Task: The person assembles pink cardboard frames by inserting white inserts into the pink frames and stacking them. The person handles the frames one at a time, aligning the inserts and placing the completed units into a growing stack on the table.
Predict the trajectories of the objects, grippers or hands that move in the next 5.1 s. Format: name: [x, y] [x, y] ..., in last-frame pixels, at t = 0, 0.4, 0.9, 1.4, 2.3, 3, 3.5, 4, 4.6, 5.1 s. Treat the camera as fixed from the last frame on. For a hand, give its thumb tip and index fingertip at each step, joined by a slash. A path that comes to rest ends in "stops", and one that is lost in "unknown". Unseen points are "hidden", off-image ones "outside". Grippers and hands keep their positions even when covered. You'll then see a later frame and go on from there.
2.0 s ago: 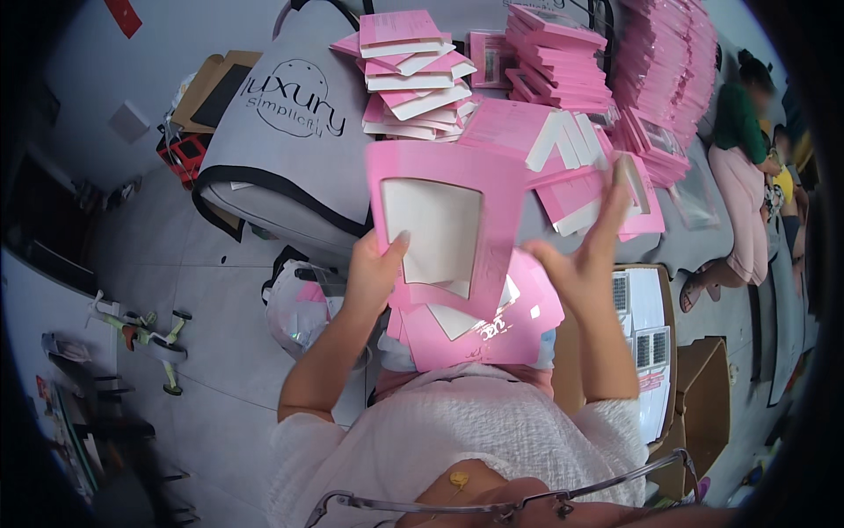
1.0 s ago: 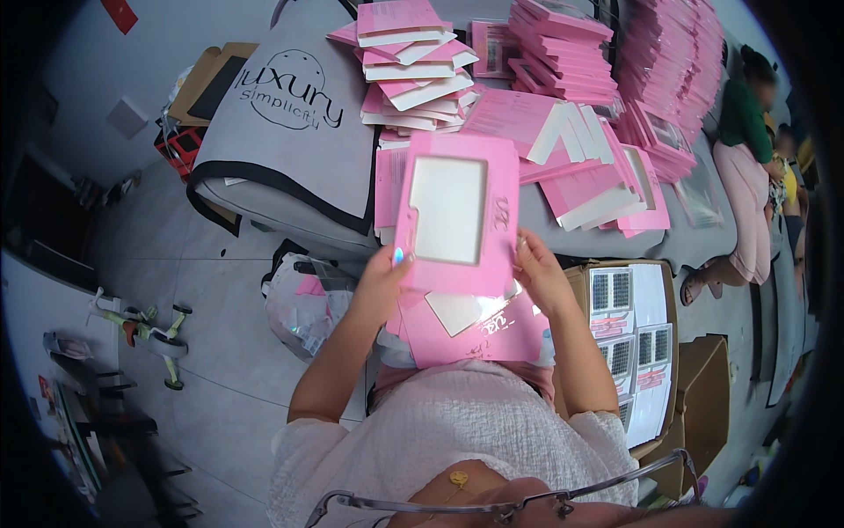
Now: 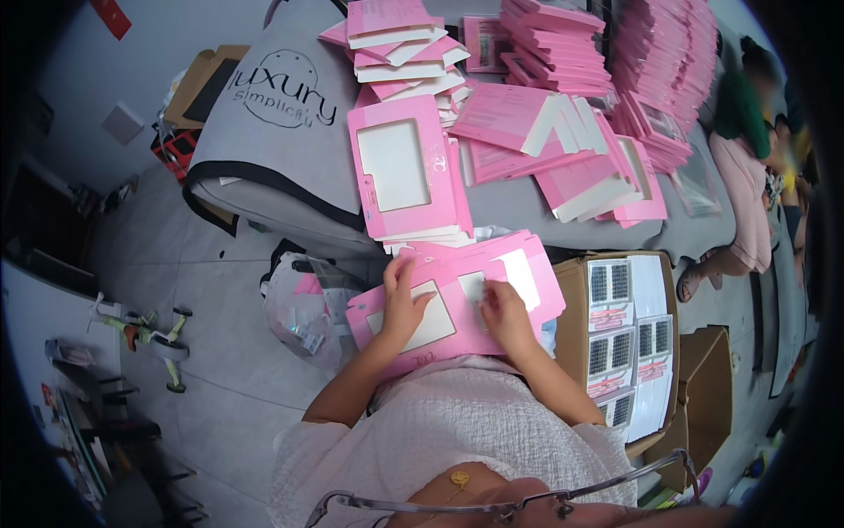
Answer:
pink window box: [411, 317] [418, 316] [455, 320] [456, 327] [468, 350] [475, 357] [478, 353] [469, 347] [475, 333] [472, 343]
left hand: [430, 294]/[415, 260] [422, 288]/[406, 259] [440, 287]/[441, 276] [447, 292]/[446, 287] [460, 359]/[474, 297] [474, 371]/[488, 333] [477, 358]/[485, 328] [476, 347]/[477, 327] [407, 324]/[410, 319] [450, 333]/[464, 316]
right hand: [480, 308]/[489, 285] [459, 308]/[466, 299] [513, 290]/[519, 263] [510, 336]/[514, 318] [480, 349]/[451, 331] [496, 370]/[482, 363] [495, 364]/[482, 354] [502, 350]/[498, 330] [547, 315]/[544, 305] [519, 338]/[509, 308]

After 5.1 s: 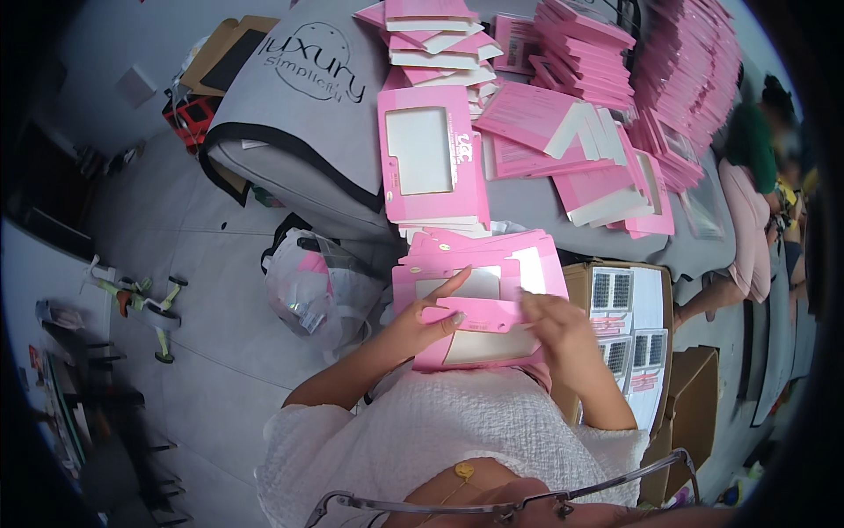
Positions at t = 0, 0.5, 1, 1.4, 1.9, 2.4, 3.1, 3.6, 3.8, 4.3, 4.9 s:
pink window box: [484, 333] [489, 345] [480, 343] [488, 340] [488, 305] [497, 220] [473, 245] [421, 141] [432, 136] [431, 151] [437, 205]
pink window box: [458, 282] [458, 282] [458, 282] [458, 282] [458, 282] [458, 282] [458, 282] [458, 282] [466, 296] stops
left hand: [464, 321]/[478, 306] [473, 346]/[485, 300] [467, 344]/[473, 340] [471, 314]/[459, 306] [460, 283]/[457, 274] [441, 234]/[443, 242] [429, 262]/[443, 258] [387, 157]/[389, 152] [395, 135]/[389, 128] [444, 213]/[449, 200] [408, 262]/[384, 251]
right hand: [531, 332]/[524, 300] [482, 369]/[493, 317] [504, 347]/[512, 312] [500, 334]/[510, 328] [514, 273]/[530, 270] [569, 296]/[596, 211] [519, 262]/[514, 255] [539, 259]/[541, 249] [508, 286]/[531, 260] [499, 292]/[518, 259] [511, 302]/[516, 296]

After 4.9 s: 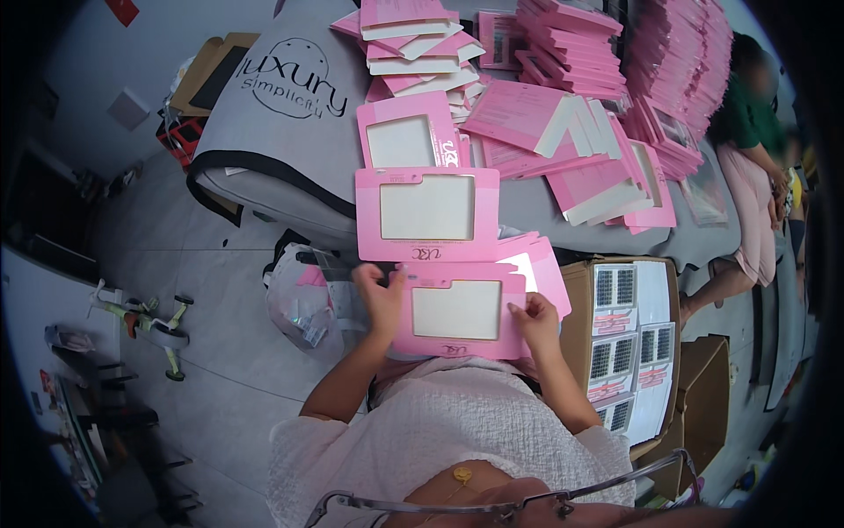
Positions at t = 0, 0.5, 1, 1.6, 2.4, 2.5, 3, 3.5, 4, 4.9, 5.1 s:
pink window box: [406, 140] [406, 140] [406, 140] [408, 140] [364, 182] [381, 150] [526, 77] [526, 70] [506, 86] stops
pink window box: [427, 213] [431, 206] [429, 161] [432, 214] [404, 238] [412, 218] [526, 181] [502, 101] [453, 150] stops
stack of pink boxes: [460, 150] [460, 150] [460, 150] [449, 146] [416, 139] [432, 111] [545, 80] [541, 68] [537, 111] stops
pink window box: [458, 310] [472, 308] [472, 308] [472, 308] [472, 308] [472, 308] [472, 308] [472, 308] [476, 305] [484, 316] [484, 319]
left hand: [402, 272]/[378, 263] [371, 223]/[371, 218] [363, 190]/[364, 185] [395, 202]/[387, 189] [384, 241]/[364, 209] [390, 223]/[372, 190] [475, 144]/[474, 126] [463, 207]/[463, 193] [413, 285]/[396, 256] [423, 297]/[411, 285] [429, 303]/[421, 299]
right hand: [509, 307]/[514, 300] [488, 206]/[510, 169] [465, 183]/[484, 171] [457, 188]/[484, 179] [451, 249]/[493, 169] [458, 234]/[503, 159] [568, 171]/[568, 156] [522, 82]/[555, 78] [525, 279]/[525, 261] [527, 289]/[532, 284] [527, 292]/[531, 283]

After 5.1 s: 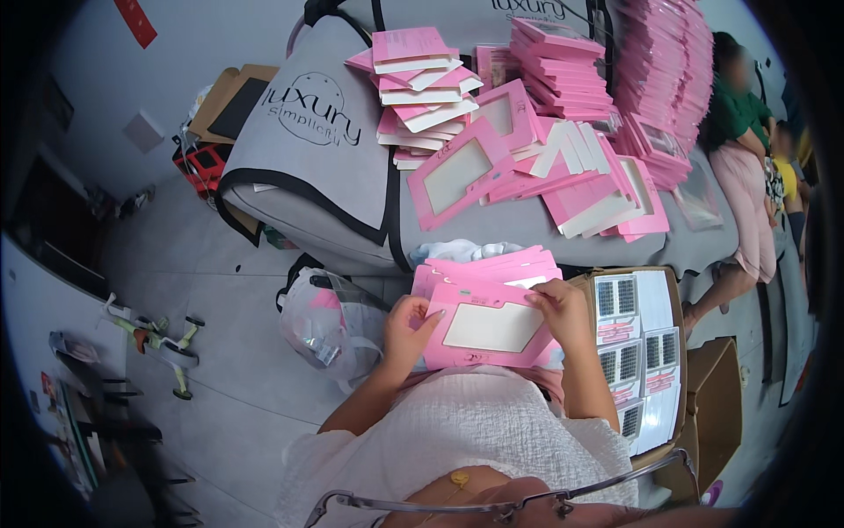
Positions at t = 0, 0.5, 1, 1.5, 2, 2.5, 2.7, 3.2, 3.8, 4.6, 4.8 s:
pink window box: [491, 326] [473, 342] [475, 348] [470, 344] [473, 342] [479, 346] [474, 289] [485, 298] [517, 138] [511, 113] [511, 113]
pink window box: hidden [507, 293] [507, 293] [507, 293] [507, 293] [507, 293] [507, 293] [507, 293] [507, 293] [505, 309] [508, 313]
left hand: [440, 314]/[432, 311] [453, 337]/[472, 328] [446, 355]/[468, 344] [452, 350]/[455, 332] [441, 339]/[451, 330] [452, 342]/[462, 332] [425, 295]/[431, 287] [441, 305]/[451, 294] [429, 269]/[436, 259] [459, 320]/[445, 304] [469, 311]/[465, 305]
right hand: [530, 299]/[533, 292] [482, 336]/[487, 291] [494, 359]/[497, 317] [485, 354]/[493, 332] [500, 349]/[503, 319] [500, 347]/[505, 334] [536, 301]/[587, 251] [523, 297]/[514, 285] [561, 160]/[571, 154] [513, 299]/[523, 267] [513, 301]/[521, 266]

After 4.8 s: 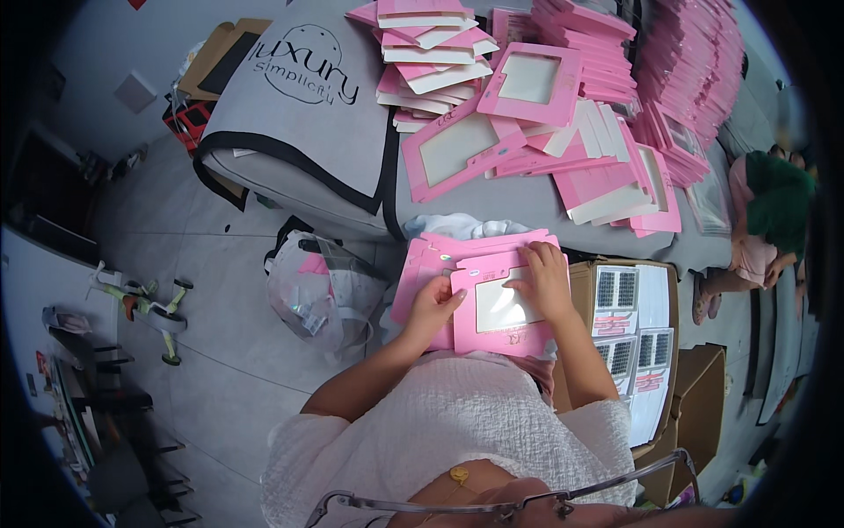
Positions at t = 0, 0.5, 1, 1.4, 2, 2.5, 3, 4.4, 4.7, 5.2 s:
pink window box: [508, 304] [499, 317] [493, 333] [476, 338] [471, 348] [473, 339] [471, 336] [463, 258] [516, 118] [534, 67]
left hand: [465, 291]/[460, 284] [445, 298]/[446, 302] [461, 332]/[479, 322] [444, 337]/[458, 330] [443, 364]/[451, 354] [454, 327]/[459, 302] [440, 323]/[443, 321] [417, 245]/[433, 238] [425, 233]/[433, 214] [414, 286]/[405, 267]
right hand: [512, 284]/[524, 249] [537, 286]/[529, 271] [516, 319]/[504, 299] [493, 357]/[504, 309] [485, 373]/[496, 336] [485, 333]/[498, 324] [499, 338]/[503, 324] [505, 291]/[502, 283] [566, 150]/[569, 147] [517, 272]/[518, 257]

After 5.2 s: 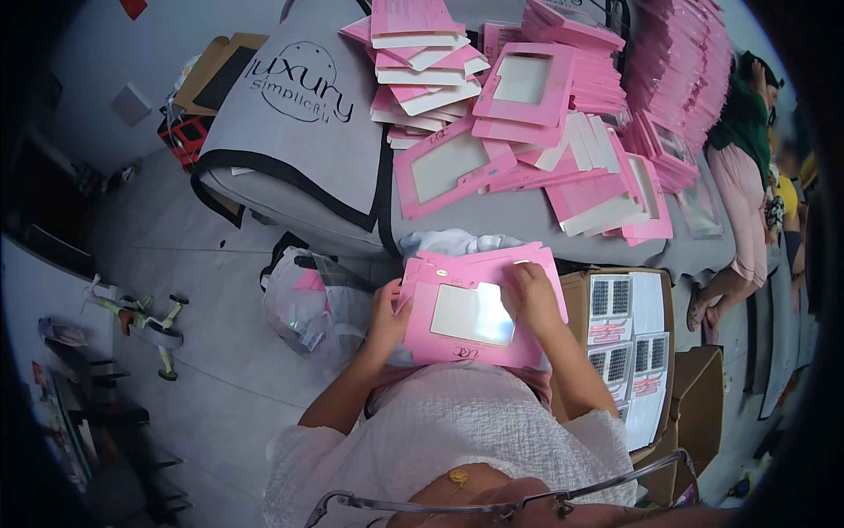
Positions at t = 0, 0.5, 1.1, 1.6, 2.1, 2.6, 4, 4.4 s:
pink window box: [472, 314] [471, 321] [472, 337] [468, 348] [460, 351] [458, 347] [480, 352] [488, 315]
left hand: [410, 300]/[401, 281] [421, 303]/[406, 284] [434, 344]/[452, 330] [448, 350]/[464, 343] [438, 365]/[449, 352] [413, 342]/[421, 325] [463, 346]/[479, 337] [428, 300]/[425, 307]
right hand: [512, 284]/[512, 270] [498, 290]/[504, 278] [503, 306]/[504, 291] [481, 356]/[488, 316] [464, 366]/[468, 343] [493, 346]/[514, 299] [505, 348]/[519, 333] [511, 364]/[506, 305]

